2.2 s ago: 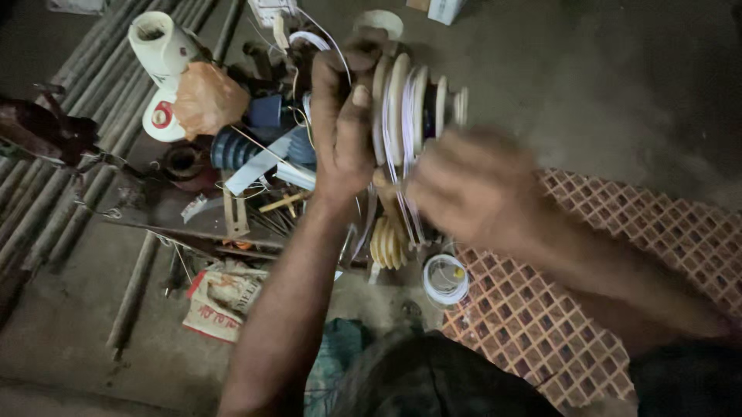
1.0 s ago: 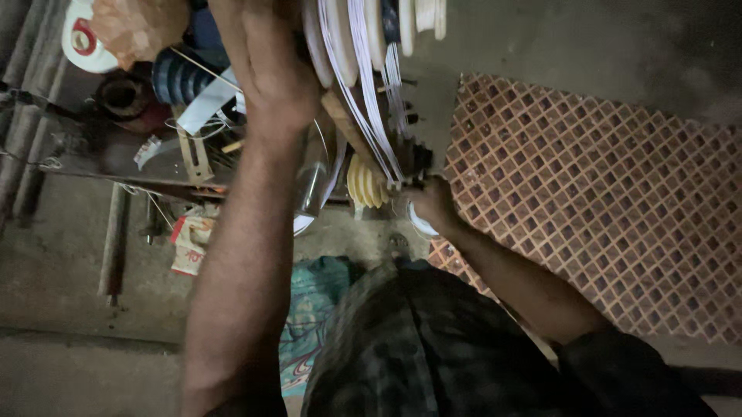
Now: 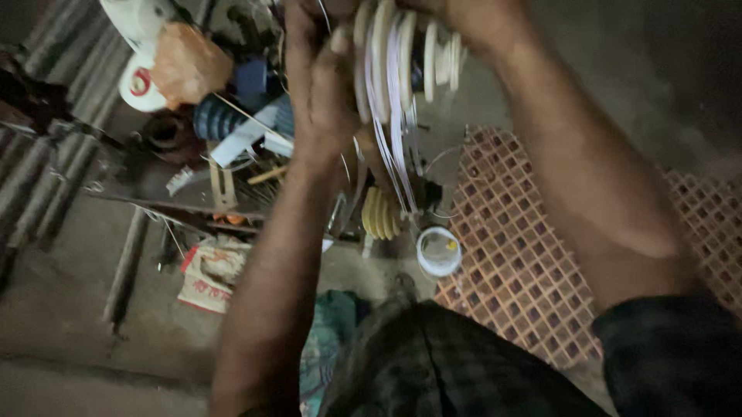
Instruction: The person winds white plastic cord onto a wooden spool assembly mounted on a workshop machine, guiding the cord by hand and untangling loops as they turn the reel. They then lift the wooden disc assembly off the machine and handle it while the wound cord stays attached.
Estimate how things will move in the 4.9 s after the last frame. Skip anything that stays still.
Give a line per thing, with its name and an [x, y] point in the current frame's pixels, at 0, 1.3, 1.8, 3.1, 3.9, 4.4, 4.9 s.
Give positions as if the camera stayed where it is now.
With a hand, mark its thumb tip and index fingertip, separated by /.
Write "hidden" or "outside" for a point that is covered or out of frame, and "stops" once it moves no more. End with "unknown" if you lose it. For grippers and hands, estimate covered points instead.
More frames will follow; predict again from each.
wooden winding frame with stepped cream discs: [394, 81] [376, 81] [389, 100] [392, 91] [386, 113] [388, 99] [391, 96]
white plastic cord: [399, 156] [392, 163] [392, 174] [393, 160] [387, 184] [390, 162] hidden
left hand: [338, 51]/[337, 7] [335, 52]/[341, 24] [320, 56]/[328, 23] [329, 53]/[335, 15] [307, 73]/[315, 46] [323, 62]/[328, 32] [325, 59]/[329, 26]
right hand: outside [377, 111]/[403, 114] [419, 121]/[422, 119] [376, 24]/outside [414, 214]/[416, 216] [403, 212]/[418, 207] unknown

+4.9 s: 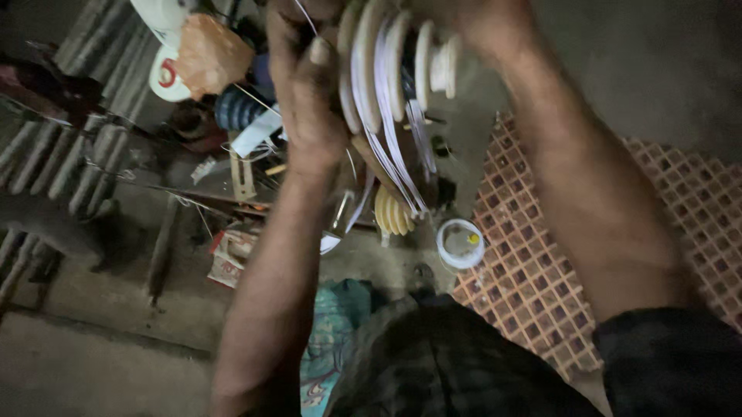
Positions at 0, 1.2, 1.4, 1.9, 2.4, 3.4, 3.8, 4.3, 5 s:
wooden winding frame with stepped cream discs: [392, 90] [394, 87] [391, 107] [392, 101] [389, 120] [391, 100] [384, 111] [389, 111] [391, 84]
white plastic cord: hidden [394, 147] [399, 160] [395, 160] [395, 175] [400, 163] [393, 170] [399, 169] [399, 154]
left hand: [322, 55]/[329, 18] [318, 52]/[326, 25] [325, 50]/[333, 15] [314, 59]/[318, 11] [328, 78]/[304, 52] [316, 61]/[321, 15] [316, 64]/[306, 41] [312, 60]/[309, 31] [324, 52]/[330, 21]

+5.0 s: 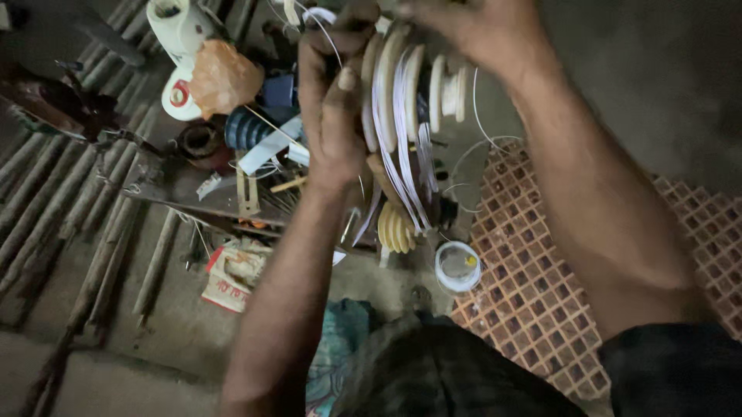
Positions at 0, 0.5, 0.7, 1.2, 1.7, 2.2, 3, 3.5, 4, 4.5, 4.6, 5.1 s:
wooden winding frame with stepped cream discs: [408, 110] [400, 129] [397, 135] [406, 114] [407, 105] [397, 128] [402, 105] [405, 113] [394, 131] [399, 123] [399, 112] [405, 109]
white plastic cord: [408, 174] [395, 188] [396, 189] [403, 179] [403, 171] [394, 185] [396, 158] [401, 178] [389, 187] [398, 179] [397, 168] [401, 174]
left hand: [351, 82]/[356, 55] [327, 85]/[334, 59] [346, 99]/[324, 75] [348, 91]/[340, 64] [346, 82]/[352, 56] [326, 84]/[335, 53] [342, 82]/[347, 51] [342, 80]/[347, 48] [318, 86]/[330, 62] [332, 92]/[328, 60] [335, 85]/[339, 55] [343, 79]/[347, 50]
right hand: [412, 14]/[423, 1] [437, 190]/[439, 190] [441, 212]/[437, 207] [421, 249]/[421, 239] [391, 17]/[405, 5] [429, 174]/[432, 176] [394, 180]/[411, 181] [433, 78]/[434, 70] [432, 208]/[435, 212] [419, 253]/[420, 245] [417, 230]/[419, 225] [412, 22]/[422, 19]

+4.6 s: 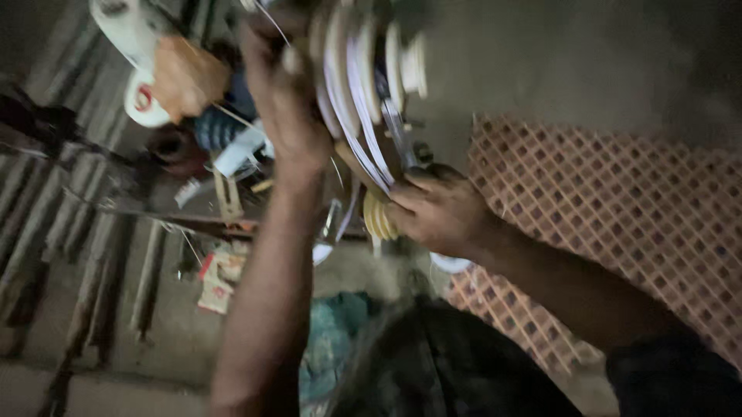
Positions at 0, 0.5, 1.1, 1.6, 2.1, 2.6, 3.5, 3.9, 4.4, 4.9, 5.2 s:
wooden winding frame with stepped cream discs: [369, 93] [373, 88] [356, 106] [342, 112] [320, 121] [372, 112] [335, 144] [352, 138] [352, 138] [334, 127] [322, 112]
white plastic cord: [376, 153] [381, 160] [355, 177] [329, 177] [312, 199] [335, 186] [342, 191] [357, 182] [369, 183] [366, 167] [355, 171]
left hand: [296, 70]/[298, 38] [302, 62]/[304, 30] [272, 71]/[263, 25] [233, 90]/[255, 65] [183, 112]/[233, 87] [288, 103]/[279, 66] [275, 154]/[234, 93] [280, 133]/[227, 91] [294, 125]/[248, 96] [303, 145]/[246, 95] [302, 127]/[230, 86]
right hand: [402, 216]/[404, 210] outside [417, 156]/[424, 159] [416, 161]/[429, 162] [416, 193]/[405, 187] [420, 228]/[425, 215] [425, 202]/[424, 187] [411, 241]/[411, 248] [417, 244]/[417, 239] [408, 234]/[402, 220] [397, 223]/[387, 182]

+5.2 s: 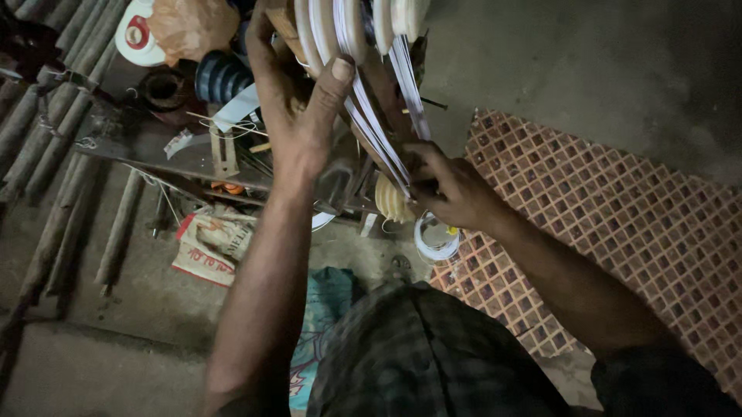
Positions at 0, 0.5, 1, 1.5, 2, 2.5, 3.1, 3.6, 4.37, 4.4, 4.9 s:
wooden winding frame with stepped cream discs: [365, 58] [340, 71] [348, 83] [354, 76] [325, 74] [317, 68] [307, 64] [311, 65] [314, 64] [313, 64] [314, 72]
white plastic cord: [374, 133] [358, 140] [352, 136] [361, 136] [345, 142] [420, 159] [429, 158] [421, 152] [486, 89] [494, 72] [491, 141]
left hand: [344, 69]/[268, 11] [312, 76]/[239, 37] [357, 196]/[350, 174] [386, 218]/[375, 188] [387, 192]/[401, 143] [422, 184]/[421, 166] [421, 190]/[424, 174] [416, 193]/[416, 177] [424, 197]/[420, 182] [421, 197]/[418, 181] [412, 194]/[420, 173]
right hand: [409, 192]/[406, 150] [406, 182]/[385, 151] [399, 183]/[378, 149] [397, 178]/[380, 146] [416, 179]/[392, 152] [433, 155]/[421, 140] [439, 153]/[418, 138] [439, 117]/[428, 94] [545, 67]/[565, 9] [546, 76]/[570, 12] [521, 142]/[495, 87]

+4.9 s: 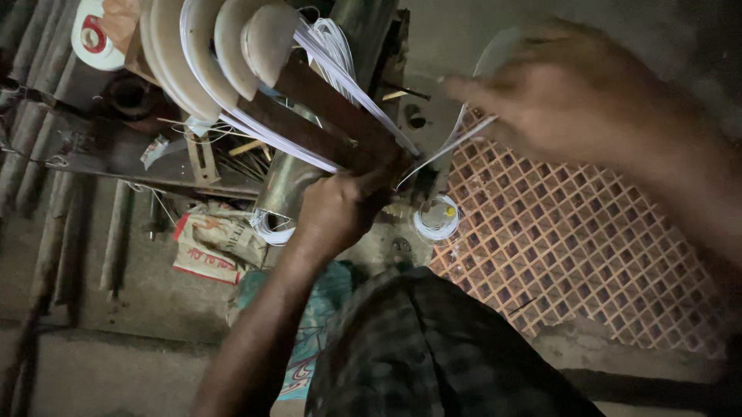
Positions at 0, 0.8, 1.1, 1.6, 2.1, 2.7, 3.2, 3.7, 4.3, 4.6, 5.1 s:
wooden winding frame with stepped cream discs: [267, 81] [273, 79] [273, 72] [279, 60] [407, 64] [459, 70] [414, 69] [431, 57] [394, 75] [388, 81] [378, 82]
white plastic cord: [458, 139] [476, 109] [484, 100] [450, 75] [506, 101] [407, 156] [398, 109] [415, 113] [384, 139] [384, 133] [376, 101]
left hand: [383, 197]/[390, 174] [384, 195]/[381, 178] [381, 195]/[376, 178] outside outside outside outside outside [392, 185]/[377, 181] [390, 164]/[368, 169] [373, 139]/[342, 160]
right hand: [487, 139]/[457, 84] [404, 206]/[395, 181] [391, 199]/[393, 179] [393, 207]/[369, 184] [420, 184]/[421, 183] [511, 132]/[536, 135] [446, 62]/[544, 14] outside [422, 64]/[431, 41] [410, 63]/[415, 37] [365, 32]/outside

